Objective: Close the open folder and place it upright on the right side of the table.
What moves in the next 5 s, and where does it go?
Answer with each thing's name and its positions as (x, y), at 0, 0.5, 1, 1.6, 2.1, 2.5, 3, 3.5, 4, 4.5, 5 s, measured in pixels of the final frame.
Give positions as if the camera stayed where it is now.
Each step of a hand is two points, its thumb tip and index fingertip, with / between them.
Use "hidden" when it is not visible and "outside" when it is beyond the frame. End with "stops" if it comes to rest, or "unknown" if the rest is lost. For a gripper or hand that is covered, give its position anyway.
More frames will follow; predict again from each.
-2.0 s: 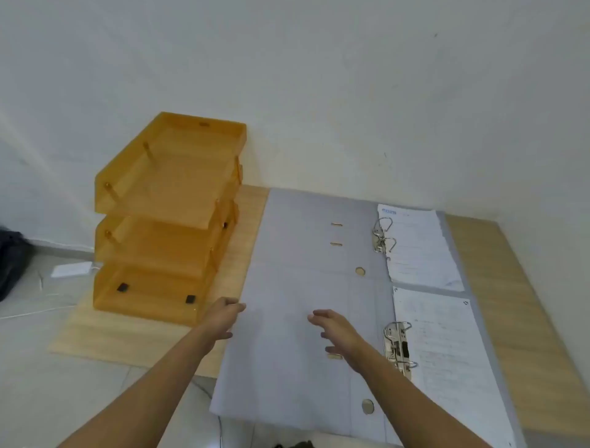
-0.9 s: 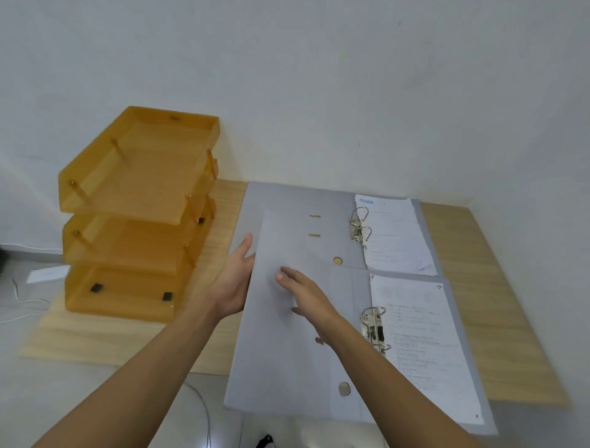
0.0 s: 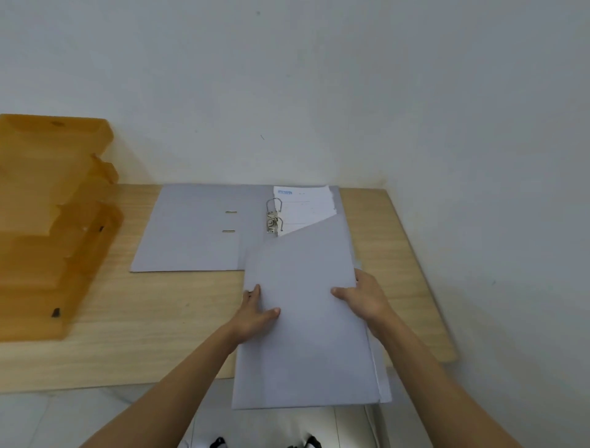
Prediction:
grey lever arch folder: (307, 319) (322, 327) (318, 329) (328, 329) (366, 292) (399, 232) (417, 207) (425, 189) (420, 184) (426, 182) (426, 182)
left hand: (281, 305)/(255, 285) (297, 324)/(268, 307) (298, 339)/(266, 315) (286, 286)/(298, 309) (375, 261)/(380, 260) (420, 249)/(416, 214) (427, 236)/(416, 200) (443, 216)/(419, 175) (438, 211)/(415, 174) (414, 210)/(402, 189) (300, 228)/(292, 216)
right hand: (334, 294)/(333, 278) (365, 325)/(377, 295) (319, 337)/(321, 306) (328, 305)/(337, 296) (382, 251)/(379, 247) (408, 218)/(429, 192) (427, 231)/(438, 209) (451, 213)/(450, 210) (445, 221)/(441, 203) (425, 216)/(425, 203) (330, 229)/(325, 221)

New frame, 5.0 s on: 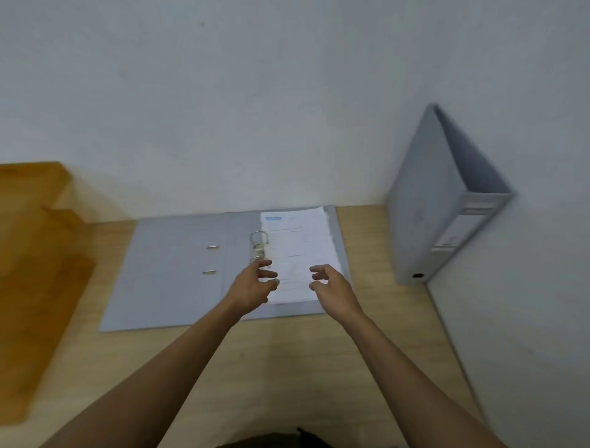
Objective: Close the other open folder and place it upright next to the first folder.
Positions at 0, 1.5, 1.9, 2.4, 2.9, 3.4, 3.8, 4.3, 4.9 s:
grey lever arch folder: (229, 266) (244, 260) (272, 245) (294, 267) (302, 278) (321, 255) (345, 225) (393, 226) (406, 209)
left hand: (278, 280)/(271, 262) (86, 235)/(143, 238) (237, 260)/(232, 242) (267, 285)/(244, 267) (281, 296)/(263, 294) (320, 241)/(331, 252) (381, 272)/(370, 237) (401, 279)/(381, 229) (408, 264)/(381, 209)
right hand: (314, 281)/(310, 267) (128, 248)/(139, 249) (222, 227)/(241, 220) (323, 285)/(328, 268) (325, 313)/(331, 296) (339, 249)/(338, 250) (370, 225)/(372, 206) (399, 272)/(412, 241) (421, 246)/(431, 244)

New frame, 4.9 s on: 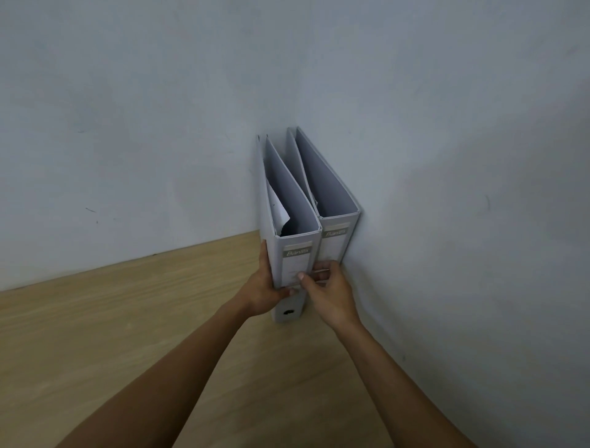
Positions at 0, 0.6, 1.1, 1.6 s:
left hand: (296, 292)/(263, 238) (293, 284)/(267, 236) (296, 283)/(276, 237) (283, 286)/(256, 242)
right hand: (300, 273)/(312, 268) (305, 266)/(314, 269) (304, 266)/(312, 269) (299, 276)/(298, 281)

